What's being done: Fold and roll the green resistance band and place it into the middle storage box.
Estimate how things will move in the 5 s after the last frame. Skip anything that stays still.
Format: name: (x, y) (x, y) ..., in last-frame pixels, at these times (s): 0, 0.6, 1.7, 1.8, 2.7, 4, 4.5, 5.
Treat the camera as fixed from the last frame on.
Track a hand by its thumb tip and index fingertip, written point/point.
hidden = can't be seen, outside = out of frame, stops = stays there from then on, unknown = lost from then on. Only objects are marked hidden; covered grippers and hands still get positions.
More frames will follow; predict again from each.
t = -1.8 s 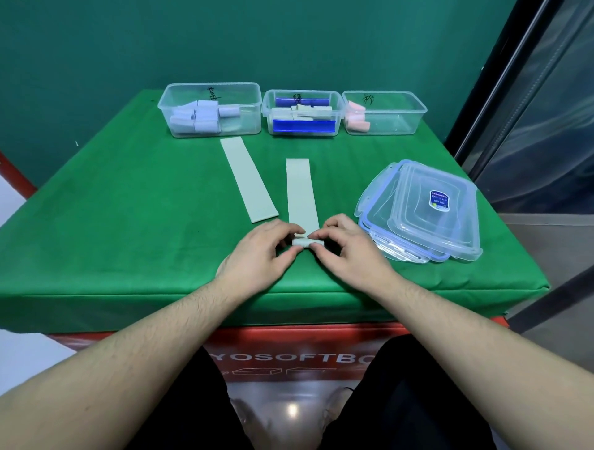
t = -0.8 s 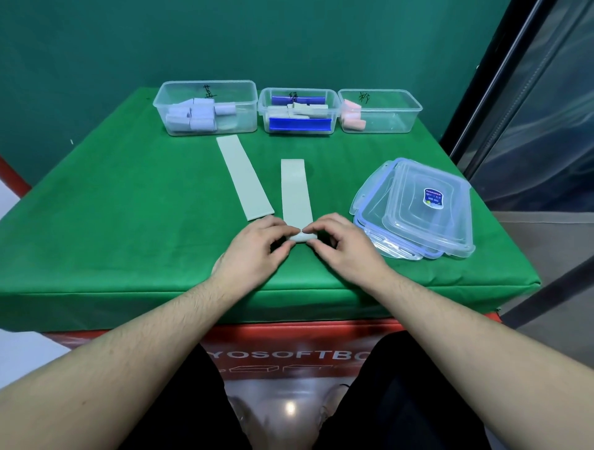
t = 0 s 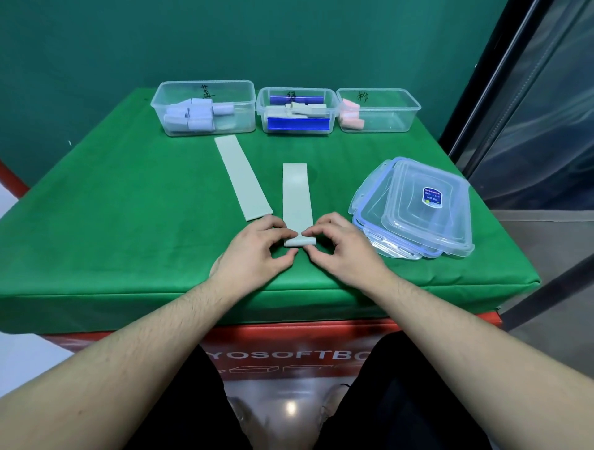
pale green resistance band: (297, 205) (304, 210) (305, 207) (305, 206) (304, 212) stops
left hand: (293, 251)/(294, 238) (291, 251)/(292, 246) (290, 245)/(296, 232) (290, 242)/(296, 229) (297, 243)/(297, 232) (292, 242)/(295, 232) (294, 243)/(299, 227) (292, 241)/(298, 223)

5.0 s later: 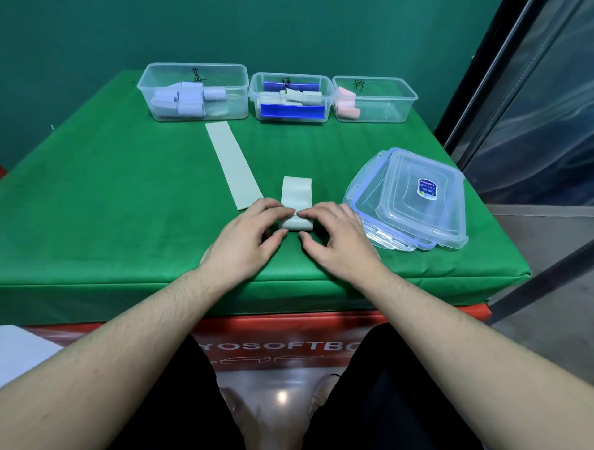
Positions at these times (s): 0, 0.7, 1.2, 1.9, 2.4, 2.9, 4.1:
pale green resistance band: (297, 203) (297, 214) (297, 212) (298, 213) (299, 224) (298, 222) (296, 228)
left hand: (285, 230)/(291, 212) (286, 237)/(289, 227) (285, 234)/(290, 220) (288, 231)/(292, 217) (289, 237)/(292, 227) (289, 233)/(291, 220) (284, 237)/(287, 223)
right hand: (302, 233)/(299, 213) (304, 237)/(301, 223) (301, 234)/(299, 214) (305, 229)/(303, 212) (301, 239)/(305, 226) (297, 236)/(302, 217) (305, 235)/(302, 222)

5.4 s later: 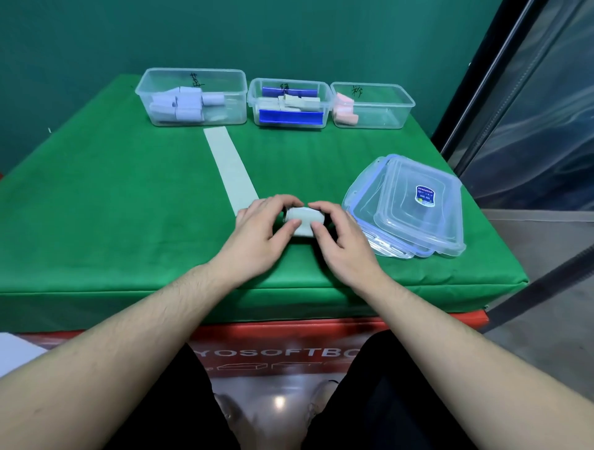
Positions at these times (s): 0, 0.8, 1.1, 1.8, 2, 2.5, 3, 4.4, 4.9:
pale green resistance band: (304, 221) (274, 151) (264, 128) (314, 82) (310, 96) (309, 105) (308, 105) hidden hidden
pale green resistance band: (231, 171) (231, 171) (231, 171) (231, 171) (231, 171) (231, 171) (231, 171) (231, 171) (226, 151)
left hand: (297, 220)/(300, 205) (264, 154)/(280, 160) (272, 143)/(274, 143) (293, 84)/(299, 87) (301, 92)/(298, 96) (295, 106)/(288, 107) (295, 108)/(289, 108) (285, 97)/(287, 94) (265, 199)/(256, 186)
right hand: (314, 223)/(309, 207) (273, 165)/(276, 132) (266, 138)/(264, 113) (313, 84)/(308, 77) (312, 99)/(309, 98) (313, 100)/(305, 104) (316, 103)/(306, 106) (300, 87)/(297, 91) (277, 161)/(276, 164)

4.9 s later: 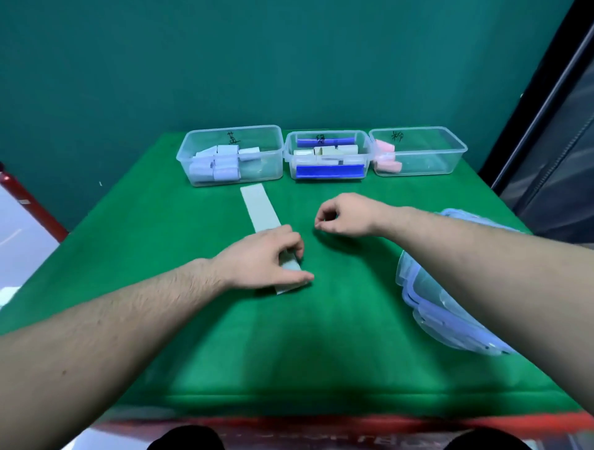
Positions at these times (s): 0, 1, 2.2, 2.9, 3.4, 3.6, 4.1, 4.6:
pale green resistance band: (267, 225) (288, 299) (289, 299) (287, 301) (288, 306) stops
left hand: (311, 278)/(299, 260) (301, 341)/(306, 338) (304, 343)/(299, 328) (296, 341)/(294, 334) (296, 343)/(297, 328) (297, 342)/(296, 334) (298, 343)/(298, 329) (299, 343)/(298, 325)
right hand: (319, 227)/(318, 228) (309, 334)/(308, 334) (306, 335)/(304, 325) (309, 334)/(302, 325) (313, 334)/(304, 322) (313, 337)/(307, 328) (312, 339)/(302, 321) (312, 336)/(304, 318)

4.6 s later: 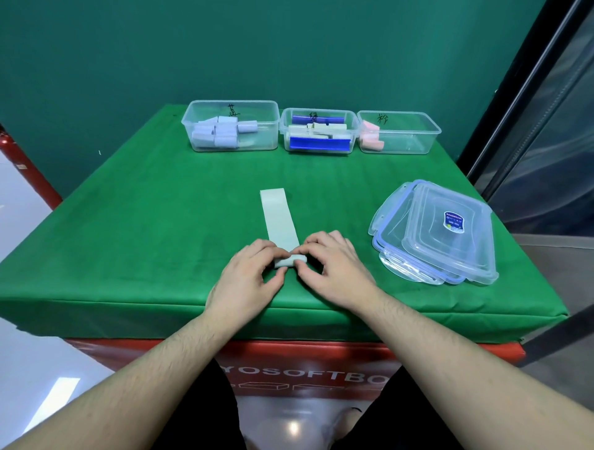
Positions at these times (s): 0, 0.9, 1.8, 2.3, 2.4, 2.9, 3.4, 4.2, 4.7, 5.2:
pale green resistance band: (280, 227) (284, 230) (287, 230) (289, 231) (288, 234) (289, 236) (288, 232) (288, 229) (296, 249) (297, 246)
left hand: (285, 270)/(285, 255) (284, 263)/(283, 256) (283, 264)/(284, 246) (284, 264)/(286, 250) (284, 264)/(286, 253) (286, 269)/(287, 252) (282, 267)/(287, 247) (282, 255)/(285, 239) (290, 275)/(292, 262) (293, 273)/(296, 256)
right hand: (296, 261)/(290, 252) (295, 266)/(295, 253) (293, 259)/(291, 247) (298, 259)/(293, 247) (300, 260)/(293, 248) (297, 264)/(293, 250) (298, 261)/(291, 242) (302, 253)/(295, 237) (311, 273)/(304, 259) (304, 267)/(303, 253)

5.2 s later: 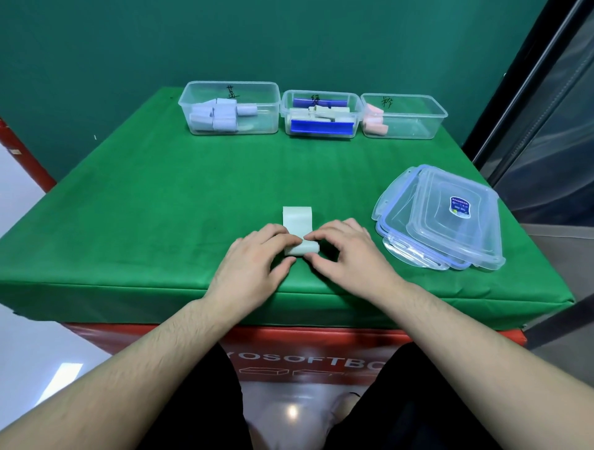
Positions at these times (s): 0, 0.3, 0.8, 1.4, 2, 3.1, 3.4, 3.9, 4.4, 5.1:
pale green resistance band: (299, 230) (298, 230) (299, 226) (298, 226) (306, 254) (308, 246) (307, 245) (307, 241) (307, 233) (312, 218)
left hand: (294, 258)/(298, 241) (292, 252)/(296, 237) (294, 247)/(297, 232) (290, 244)/(293, 226) (297, 272)/(299, 256) (295, 258)/(300, 246) (294, 252)/(300, 239) (297, 250)/(301, 232) (300, 244)/(306, 222) (306, 227)/(307, 211)
right hand: (306, 252)/(305, 238) (306, 255)/(302, 234) (306, 249)/(303, 228) (306, 241)/(299, 223) (315, 271)/(309, 251) (312, 256)/(309, 238) (311, 251)/(309, 237) (311, 246)/(309, 231) (310, 242)/(307, 216) (315, 220)/(313, 202)

